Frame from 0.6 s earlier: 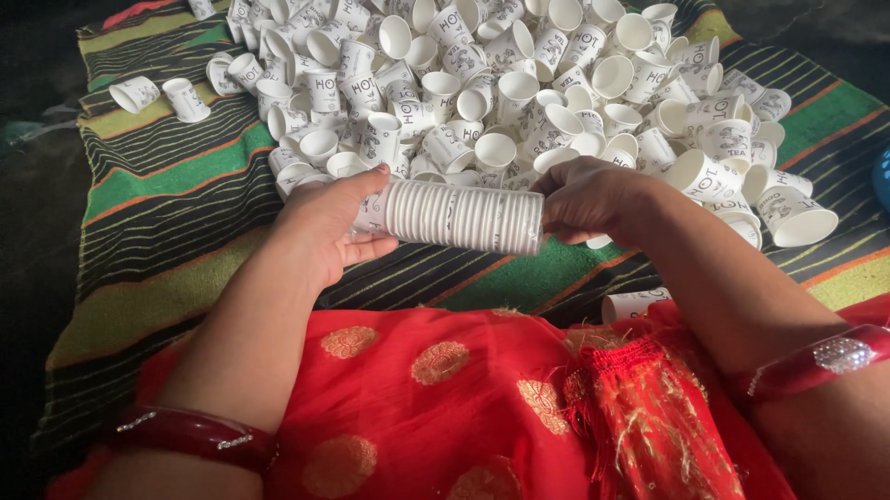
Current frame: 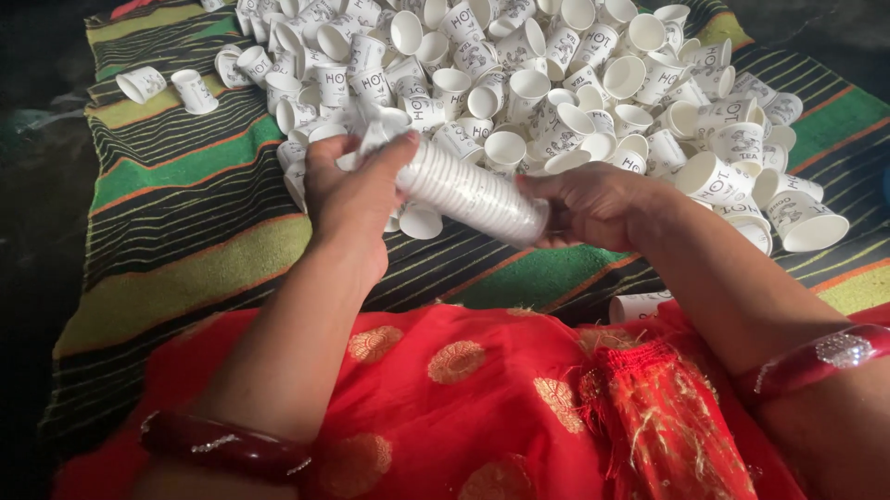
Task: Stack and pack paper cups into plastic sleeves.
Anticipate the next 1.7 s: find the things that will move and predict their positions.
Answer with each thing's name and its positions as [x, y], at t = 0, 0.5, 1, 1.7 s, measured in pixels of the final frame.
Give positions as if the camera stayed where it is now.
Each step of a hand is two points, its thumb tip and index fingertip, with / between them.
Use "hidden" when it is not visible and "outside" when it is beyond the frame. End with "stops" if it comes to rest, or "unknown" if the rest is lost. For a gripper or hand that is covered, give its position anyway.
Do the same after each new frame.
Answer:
stack of white paper cups in a clear plastic sleeve: [456, 187] [399, 183] [152, 146] [136, 152]
left hand: [413, 139]/[363, 137] [390, 147]/[339, 121] [157, 130]/[49, 92] [144, 146]/[69, 113]
right hand: [520, 178]/[511, 202] [467, 209]/[456, 225] [460, 215]/[462, 229] [456, 216]/[461, 229]

